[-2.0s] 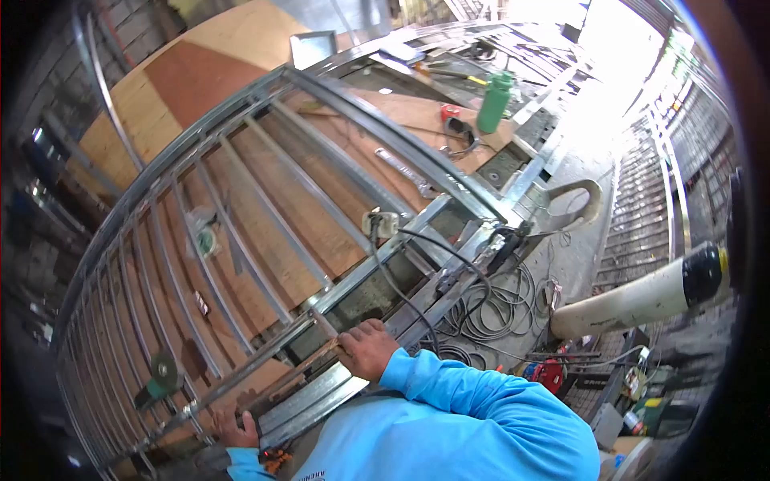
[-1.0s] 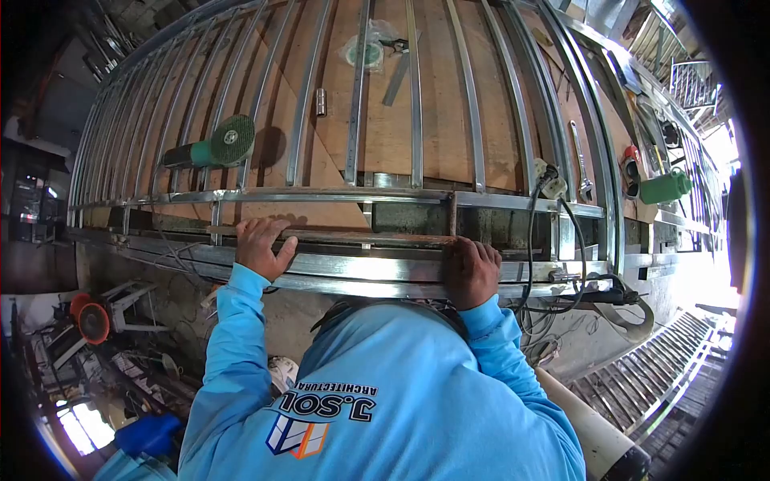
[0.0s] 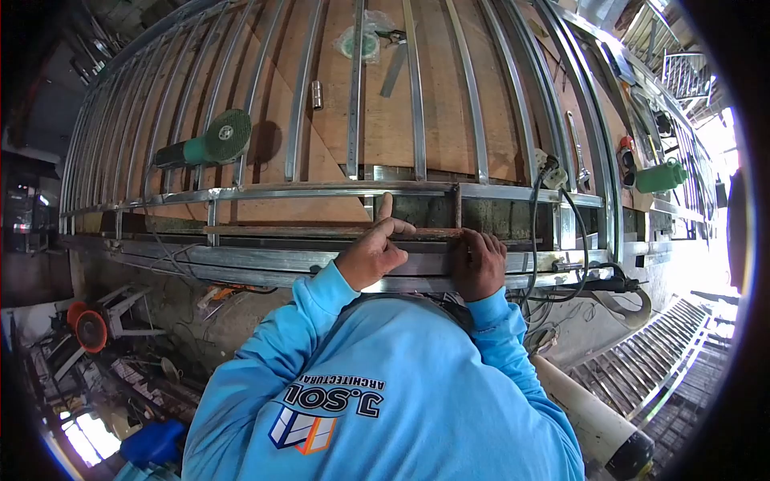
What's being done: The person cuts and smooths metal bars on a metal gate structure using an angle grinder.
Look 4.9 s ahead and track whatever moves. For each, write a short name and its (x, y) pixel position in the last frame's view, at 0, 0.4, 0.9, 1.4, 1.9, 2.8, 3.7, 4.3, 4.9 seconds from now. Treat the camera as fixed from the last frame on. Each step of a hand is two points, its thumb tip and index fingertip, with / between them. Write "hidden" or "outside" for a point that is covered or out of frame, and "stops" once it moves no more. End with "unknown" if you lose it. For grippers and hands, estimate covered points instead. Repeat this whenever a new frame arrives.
right hand: (462, 243)/(464, 232) (461, 244)/(464, 233) (461, 243)/(464, 233) (461, 245)/(464, 232) (461, 244)/(463, 233) (461, 244)/(462, 233) (461, 244)/(464, 236) (462, 245)/(464, 236) (478, 270)/(483, 254)

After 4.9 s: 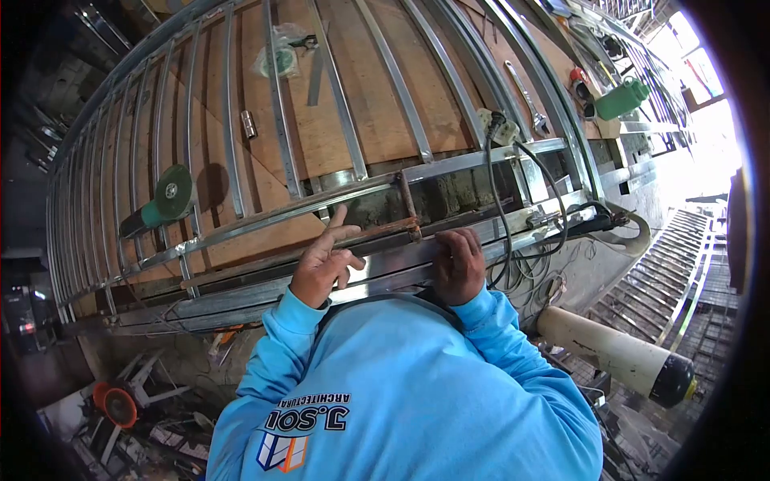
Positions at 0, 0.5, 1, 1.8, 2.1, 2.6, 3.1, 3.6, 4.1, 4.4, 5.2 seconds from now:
green angle grinder: (155, 210) (155, 210) (155, 210) (143, 205) (146, 277) (500, 208) (619, 246) (613, 256) (596, 262) (614, 249) (609, 256)
left hand: (348, 251)/(357, 229) (343, 250)/(355, 238) (238, 247)/(249, 232) (135, 222)/(127, 204) (171, 308)/(157, 281) (486, 314)/(452, 239) (499, 134)/(482, 131) (492, 117)/(476, 111) (481, 136)/(490, 124) (485, 123)/(474, 122) (495, 135)/(487, 122)
right hand: (443, 252)/(441, 236) (435, 249)/(434, 236) (433, 248)/(431, 237) (414, 300)/(413, 282) (285, 345)/(272, 292) (526, 234)/(469, 205) (644, 257)/(605, 225) (633, 261)/(603, 234) (608, 265)/(585, 245) (624, 256)/(604, 225) (622, 261)/(604, 222)

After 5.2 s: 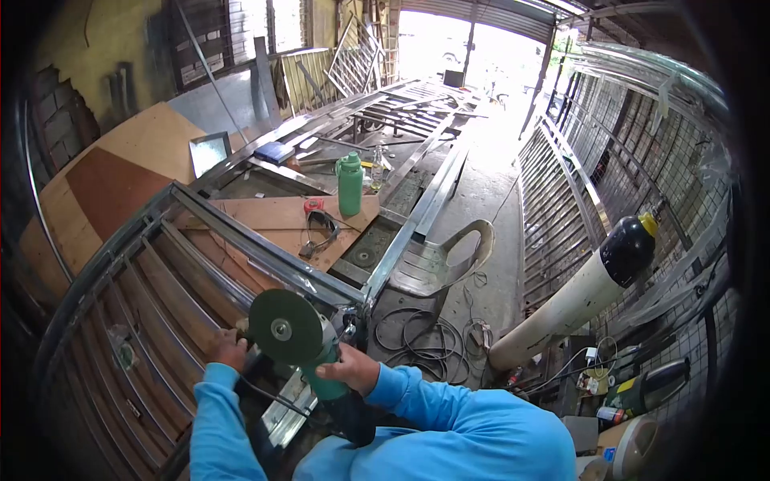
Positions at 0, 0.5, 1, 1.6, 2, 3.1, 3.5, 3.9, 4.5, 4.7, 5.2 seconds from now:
green angle grinder: (322, 370) (278, 344) (221, 387) (219, 396) (218, 397) (242, 373) (300, 407) (318, 460) (310, 438) (299, 423) (336, 412)
straight rusty metal rod: (179, 476) (179, 476) (179, 476) (179, 476) (179, 476) outside (168, 467) (141, 420) (150, 420) stops
left hand: (242, 340)/(236, 334) (179, 453)/(172, 450) (179, 455)/(165, 450) (184, 456)/(171, 445) (185, 457)/(171, 446) (198, 459)/(188, 459) (180, 464)/(174, 453) (153, 411)/(149, 405) unknown
right hand: (317, 372)/(299, 353) (271, 354)/(260, 324) (242, 400)/(215, 384) (235, 408)/(216, 392) (236, 407)/(214, 391) (256, 393)/(237, 366) (288, 411)/(297, 384) (307, 468)/(319, 437) (301, 448)/(305, 413) (291, 426)/(290, 398) (329, 416)/(328, 388)

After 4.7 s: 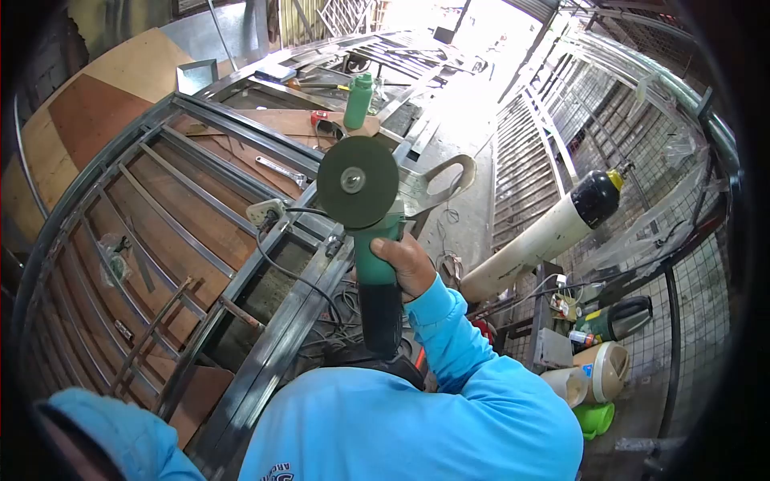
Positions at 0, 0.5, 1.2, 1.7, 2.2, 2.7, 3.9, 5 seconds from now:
green angle grinder: (375, 247) (395, 249) (382, 292) (419, 351) (388, 364) (366, 372) stops
L-shaped rusty metal rod: (192, 344) (192, 344) (190, 350) (212, 343) (224, 343) (220, 341) (220, 342) (210, 338)
right hand: (378, 239)/(360, 229) (397, 244)/(380, 233) (380, 289)/(377, 272) (418, 355)/(418, 330) (381, 379)/(378, 345) (365, 390)/(355, 352) (358, 389)/(349, 355) (363, 391)/(357, 354)

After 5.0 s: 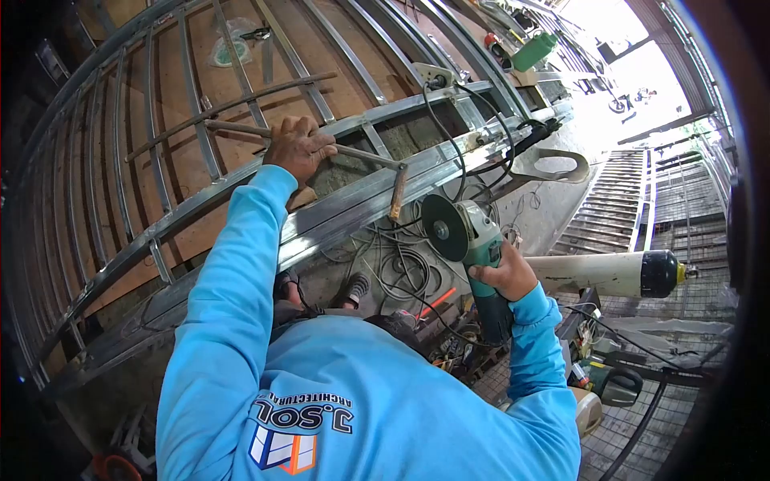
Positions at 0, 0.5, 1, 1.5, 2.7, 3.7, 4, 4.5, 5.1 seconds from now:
green angle grinder: (480, 255) (477, 248) (489, 263) (480, 274) (489, 275) (473, 269) (471, 271) (489, 293) (510, 299)
L-shaped rusty metal rod: (322, 146) (326, 135) (319, 136) (313, 138) (318, 120) (315, 130) (321, 136) (365, 152) (320, 137)
left hand: (334, 152)/(329, 143) (328, 139)/(326, 130) (321, 137)/(320, 128) (326, 144)/(325, 128) (330, 127)/(329, 117) (339, 137)/(317, 126) (334, 145)/(326, 131) (370, 162)/(377, 152) (325, 143)/(323, 132)
right hand: (472, 271)/(477, 235) (469, 269)/(478, 236) (479, 280)/(488, 247) (464, 283)/(477, 252) (476, 289)/(482, 262) (461, 280)/(474, 247) (462, 282)/(473, 251) (478, 305)/(489, 273) (500, 312)/(512, 281)

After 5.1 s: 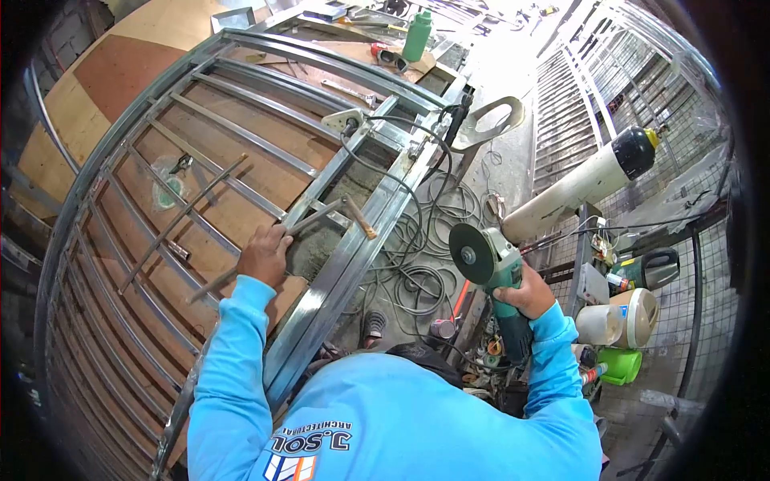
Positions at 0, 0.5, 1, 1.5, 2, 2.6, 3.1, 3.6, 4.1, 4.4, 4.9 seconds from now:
green angle grinder: (503, 278) (556, 217) (574, 182) (545, 125) (516, 98) (493, 91) (487, 91) (487, 90) stops
L-shaped rusty metal rod: (282, 237) (327, 133) (389, 107) (396, 108) (403, 111) (405, 116) stops
left hand: (289, 240)/(282, 231) (338, 131)/(329, 128) (402, 101)/(395, 100) (408, 104)/(398, 107) (411, 108)/(402, 109) stops
right hand: (499, 295)/(498, 262) (553, 227)/(552, 205) (575, 187)/(573, 177) (547, 130)/(542, 119) (520, 103)/(504, 93) (502, 97)/(482, 92) (499, 98)/(476, 93) (500, 92)/(473, 90) (496, 97)/(472, 91) stops

